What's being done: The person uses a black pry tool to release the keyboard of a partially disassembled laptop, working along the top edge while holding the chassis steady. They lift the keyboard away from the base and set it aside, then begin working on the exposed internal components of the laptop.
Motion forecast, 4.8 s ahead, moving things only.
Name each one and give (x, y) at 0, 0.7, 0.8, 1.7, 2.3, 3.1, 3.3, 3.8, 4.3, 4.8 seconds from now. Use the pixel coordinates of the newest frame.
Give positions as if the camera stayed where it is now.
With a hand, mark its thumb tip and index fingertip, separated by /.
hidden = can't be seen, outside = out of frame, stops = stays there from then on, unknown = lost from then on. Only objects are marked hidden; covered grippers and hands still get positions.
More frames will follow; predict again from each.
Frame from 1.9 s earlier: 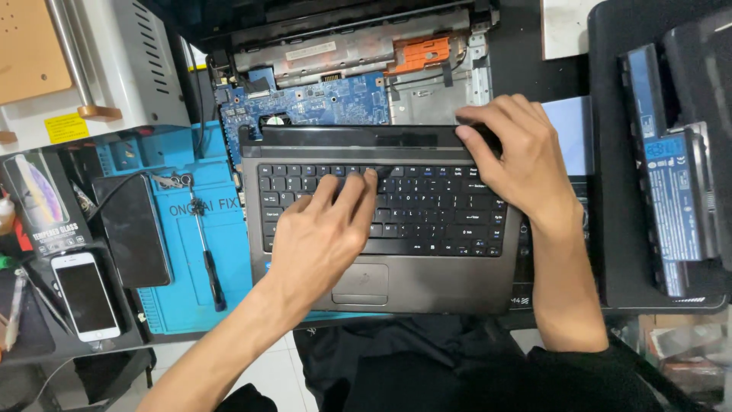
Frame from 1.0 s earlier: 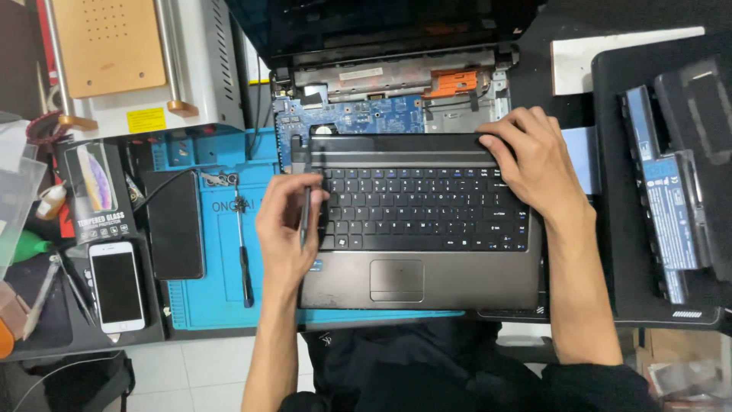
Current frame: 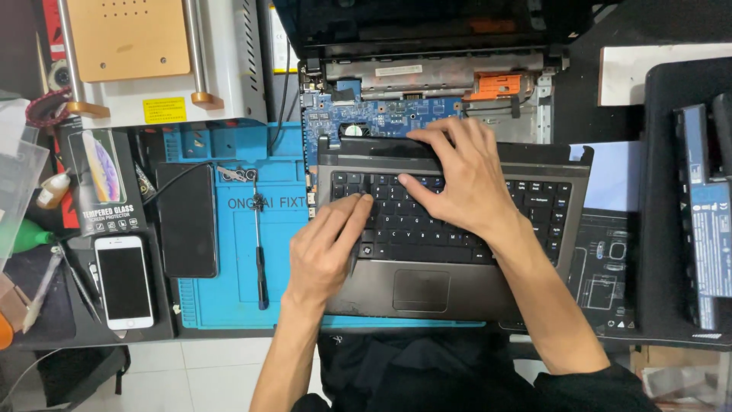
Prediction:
black pry tool: (359, 229) (336, 218) (346, 229) (326, 224) (301, 205) (300, 187) (303, 183) (318, 195) (309, 165) (323, 214)
left hand: (355, 227)/(366, 193) (335, 217)/(351, 189) (333, 216)/(352, 193) (331, 214)/(340, 188) (323, 198)/(332, 180) (327, 186)/(335, 171) (327, 185)/(337, 170) (336, 192)/(344, 176) (330, 172)/(338, 165) (326, 207)/(335, 185)
right hand: (404, 182)/(413, 136) (403, 182)/(414, 137) (403, 181)/(413, 136) (388, 199)/(371, 181) (388, 209)/(369, 187) (386, 201)/(390, 147) (383, 209)/(376, 178) (382, 212)/(371, 187) (381, 213)/(368, 176) (381, 212)/(361, 183)

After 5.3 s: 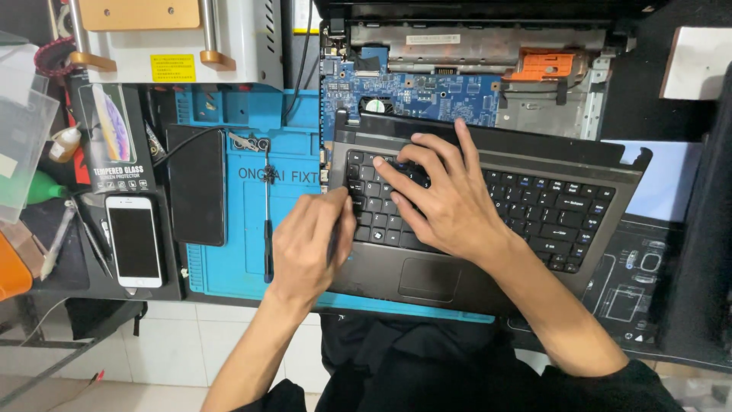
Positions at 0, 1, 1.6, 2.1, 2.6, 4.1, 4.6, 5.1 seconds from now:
black pry tool: (336, 232) (291, 173) (287, 156) (292, 143) (292, 161) (297, 139) (305, 174) (339, 207)
left hand: (348, 201)/(344, 193) (315, 166)/(325, 162) (317, 151)/(328, 145) (327, 144)/(335, 144) (328, 158)/(331, 145) (337, 147)/(342, 143) (342, 161)/(345, 148) (346, 194)/(361, 162)
right hand: (397, 197)/(377, 165) (397, 202)/(380, 168) (385, 203)/(411, 117) (383, 205)/(407, 117) (382, 205)/(407, 117) (381, 204)/(404, 120) (408, 165)/(416, 113) (409, 161)/(416, 115)

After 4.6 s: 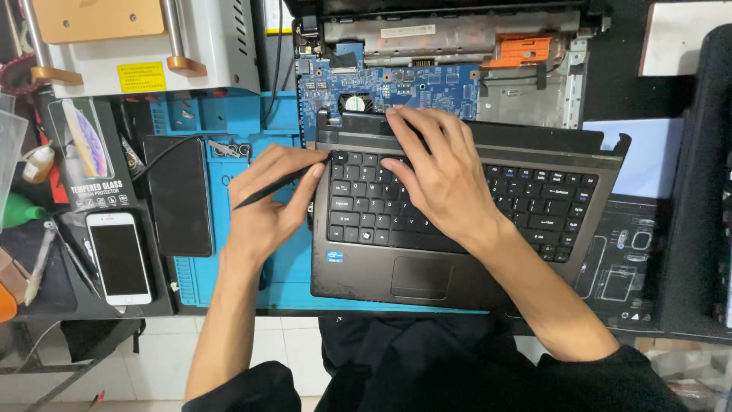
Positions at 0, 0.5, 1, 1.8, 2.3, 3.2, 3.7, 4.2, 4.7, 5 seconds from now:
black pry tool: (281, 183) (320, 214) (341, 221) (330, 215) (348, 212) (366, 211) (337, 183) (314, 223) (359, 199) (357, 208)
left hand: (319, 166)/(321, 153) (327, 200)/(338, 167) (338, 192)/(348, 169) (332, 189)/(349, 169) (346, 194)/(364, 168) (360, 189)/(380, 166) (319, 198)/(319, 187) (315, 220)/(319, 201) (345, 228)/(361, 208) (355, 218)/(354, 201)
right hand: (387, 165)/(390, 112) (389, 162)/(390, 115) (390, 158)/(393, 114) (389, 166)/(392, 115) (403, 171)/(395, 121) (416, 156)/(393, 121) (410, 173)/(396, 126) (420, 161)/(396, 124) stops

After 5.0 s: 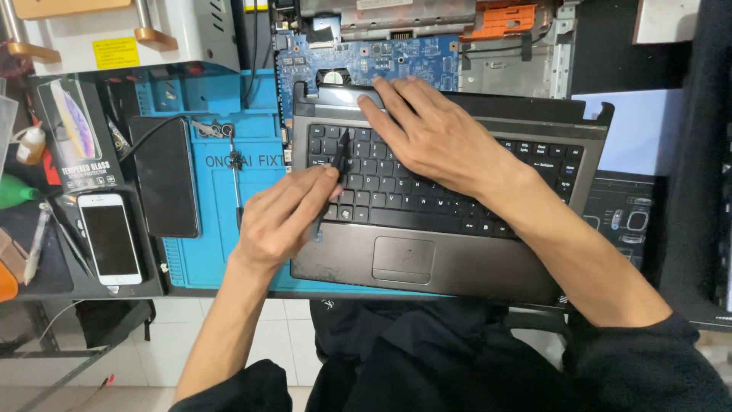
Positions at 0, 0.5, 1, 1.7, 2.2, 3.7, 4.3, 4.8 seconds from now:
black pry tool: (335, 177) (337, 176) (338, 181) (341, 174) (323, 162) (325, 141) (337, 171) (327, 140)
left hand: (334, 188)/(330, 168) (332, 192)/(332, 170) (339, 193)/(335, 177) (347, 181)/(345, 162) (334, 165)/(341, 146) (338, 144)/(343, 130) (350, 170)/(354, 149) (334, 141)/(343, 132)
right hand: (401, 130)/(371, 92) (402, 132)/(371, 95) (401, 132)/(370, 95) (402, 138)/(369, 101) (407, 137)/(373, 108) (407, 137)/(385, 106) (407, 132)/(387, 105) (421, 127)/(385, 97)

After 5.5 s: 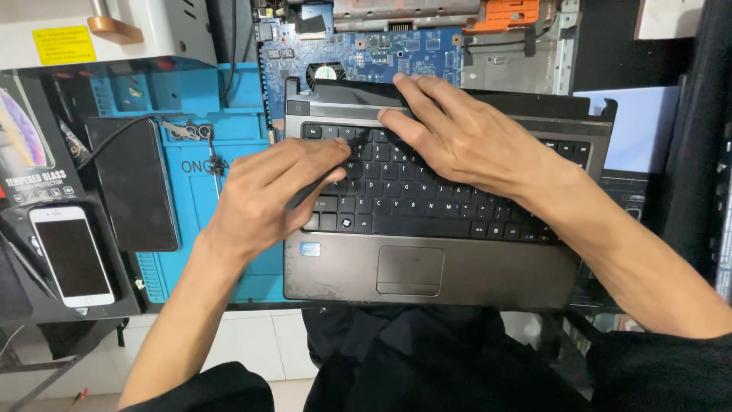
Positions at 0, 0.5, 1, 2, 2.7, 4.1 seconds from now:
black pry tool: (329, 172) (341, 164) (251, 160) (227, 135) (238, 152) (272, 182)
left hand: (340, 173)/(341, 151) (342, 172)/(354, 146) (265, 147)/(270, 141) (228, 123)/(251, 125) (244, 144)/(264, 135) (290, 177)/(296, 151)
right hand: (420, 126)/(396, 106) (419, 132)/(395, 109) (419, 130)/(396, 109) (418, 130)/(393, 112) (422, 135)/(397, 114) (417, 134)/(404, 120)

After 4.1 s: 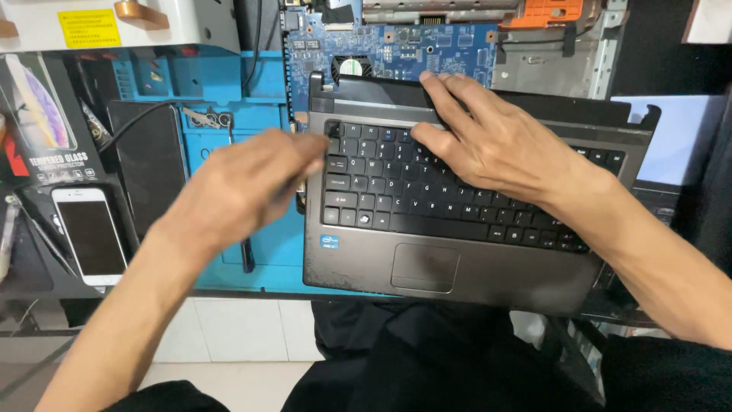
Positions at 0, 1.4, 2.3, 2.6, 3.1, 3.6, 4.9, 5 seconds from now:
black pry tool: (293, 177) (289, 177) (306, 184) (327, 205) (347, 212) (334, 155) (358, 160) (360, 156)
left hand: (311, 173)/(318, 147) (309, 169)/(317, 148) (322, 169)/(333, 147) (345, 187)/(344, 165) (343, 189)/(353, 169) (288, 183)/(313, 132) (330, 198)/(350, 148) (330, 198)/(351, 149)

